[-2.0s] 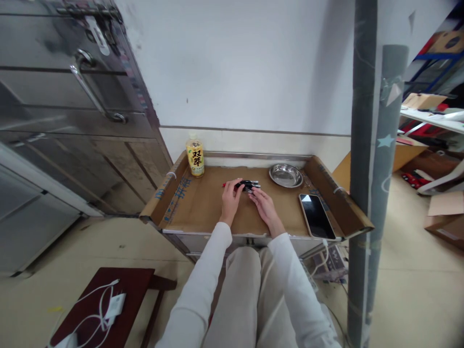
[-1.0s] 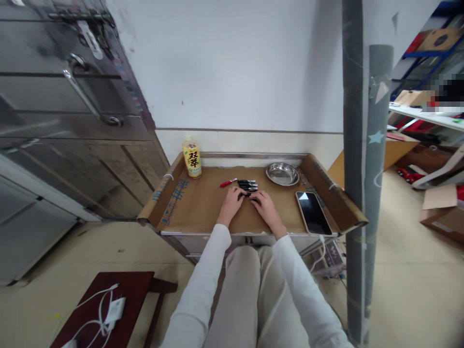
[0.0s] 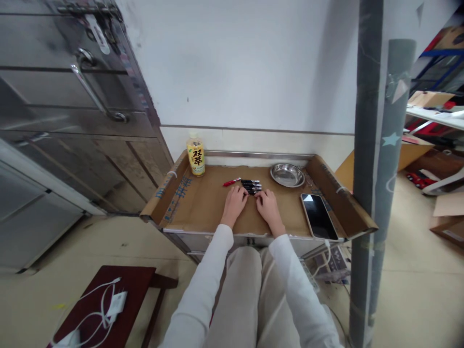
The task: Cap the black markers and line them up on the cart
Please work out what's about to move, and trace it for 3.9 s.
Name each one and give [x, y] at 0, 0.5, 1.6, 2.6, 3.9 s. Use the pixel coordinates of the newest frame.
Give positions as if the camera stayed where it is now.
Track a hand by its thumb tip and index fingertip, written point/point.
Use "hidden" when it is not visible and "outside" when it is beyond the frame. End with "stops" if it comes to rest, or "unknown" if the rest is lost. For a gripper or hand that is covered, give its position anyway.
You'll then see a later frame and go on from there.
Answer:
red marker: [232, 182] [232, 181] [249, 193] [249, 196] [253, 196]
left hand: [246, 195]/[247, 196] [237, 190]/[241, 186] [246, 191]/[244, 182] [244, 195]/[246, 193] [248, 199]/[249, 199]
right hand: [260, 198]/[254, 197] [257, 199]/[252, 197] [251, 193]/[248, 192] [251, 203]/[248, 191] [260, 198]/[257, 198]

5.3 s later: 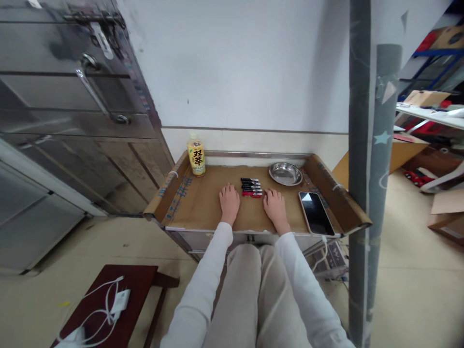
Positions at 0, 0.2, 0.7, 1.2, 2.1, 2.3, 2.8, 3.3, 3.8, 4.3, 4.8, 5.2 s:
red marker: [252, 193] [252, 193] [253, 195] [253, 193] [252, 192] [252, 192] [252, 191] [253, 195] [252, 193] [248, 188] [230, 185] [229, 183]
left hand: [235, 192]/[237, 187] [235, 192]/[237, 187] [245, 196]/[246, 194] [248, 198]/[247, 198] [250, 189]/[251, 189] [249, 189]/[250, 188] [250, 191]/[252, 186] [255, 198]/[253, 196] [250, 190]/[251, 186] [246, 186]/[249, 182] [235, 186]/[238, 186] [233, 187]/[234, 179]
right hand: [267, 197]/[265, 192] [267, 197]/[265, 193] [260, 200]/[258, 199] [258, 193]/[257, 192] [260, 188]/[257, 188] [260, 188]/[256, 188] [255, 191]/[252, 189] [261, 188]/[259, 187] [261, 188]/[259, 188] [253, 196]/[249, 179] [261, 195]/[255, 194] [258, 195]/[256, 194]

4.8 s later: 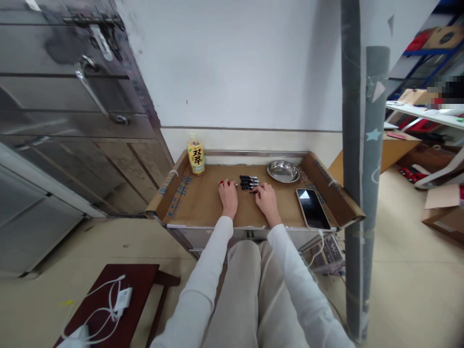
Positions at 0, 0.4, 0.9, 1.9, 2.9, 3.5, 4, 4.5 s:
black marker: [249, 188] [249, 188] [249, 188] [251, 188] [253, 187] [252, 186] [246, 184] [229, 185]
left hand: [234, 184]/[237, 184] [232, 186]/[233, 177] [238, 188]/[243, 184] [245, 191]/[250, 191] [250, 193]/[255, 186] [250, 190]/[248, 189] [245, 185]/[246, 182] [232, 189]/[233, 185]
right hand: [259, 193]/[254, 191] [256, 193]/[255, 192] [257, 191]/[257, 191] [254, 191]/[254, 191] [258, 187]/[257, 187] [261, 185]/[260, 187] [251, 194]/[250, 175] [259, 191]/[256, 178]

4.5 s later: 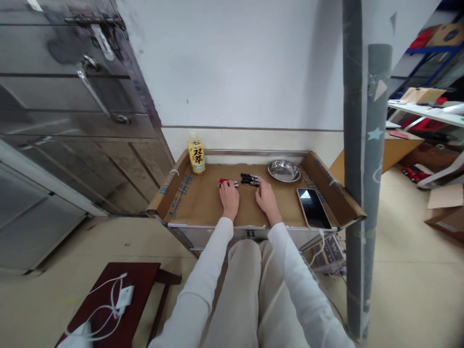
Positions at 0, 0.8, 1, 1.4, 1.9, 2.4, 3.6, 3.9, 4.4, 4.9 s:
black marker: [250, 183] [250, 183] [250, 183] [250, 183] [251, 184] [252, 186] [251, 185] [250, 185] [236, 182] [226, 187]
left hand: [233, 188]/[233, 185] [234, 188]/[231, 179] [235, 188]/[235, 179] [245, 188]/[248, 186] [248, 190]/[249, 190] [250, 190]/[252, 189] [249, 188]/[248, 187] [249, 188]/[250, 186] [240, 184]/[239, 180] [232, 188]/[231, 185]
right hand: [259, 190]/[256, 177] [259, 190]/[255, 185] [260, 190]/[256, 186] [258, 190]/[256, 188] [256, 189]/[255, 190] [255, 189]/[253, 190] [259, 186]/[254, 186] [260, 186]/[255, 184] [254, 193]/[256, 173] [259, 191]/[256, 176]

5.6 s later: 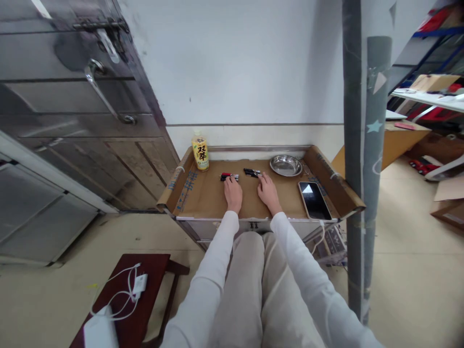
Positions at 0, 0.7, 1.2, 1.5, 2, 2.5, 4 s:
left hand: [234, 183]/[235, 178] [237, 184]/[238, 176] [239, 183]/[241, 178] [246, 184]/[252, 176] [247, 181]/[250, 178] [251, 182]/[253, 182] [256, 185]/[254, 183]

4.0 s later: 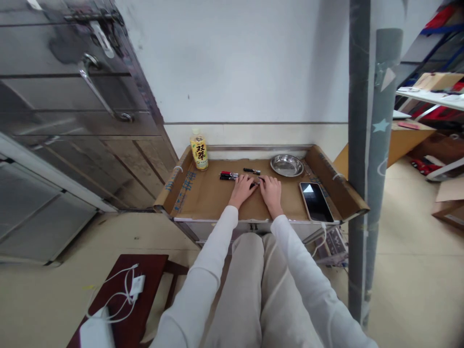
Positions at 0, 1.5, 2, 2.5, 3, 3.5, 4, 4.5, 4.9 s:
black marker: [254, 182] [230, 182] stops
left hand: [256, 186]/[254, 183] [233, 184]/[236, 180] [235, 184]/[236, 178] [235, 185]/[234, 179] [234, 185]/[234, 178] [246, 180]/[249, 177] [248, 179]/[250, 173] stops
right hand: [261, 180]/[260, 179] [259, 187]/[260, 168] [259, 187]/[260, 169] [259, 186]/[259, 172] [259, 186]/[258, 173] [259, 184]/[259, 174] [258, 184]/[259, 173] [260, 184]/[259, 176] [261, 183]/[259, 180]

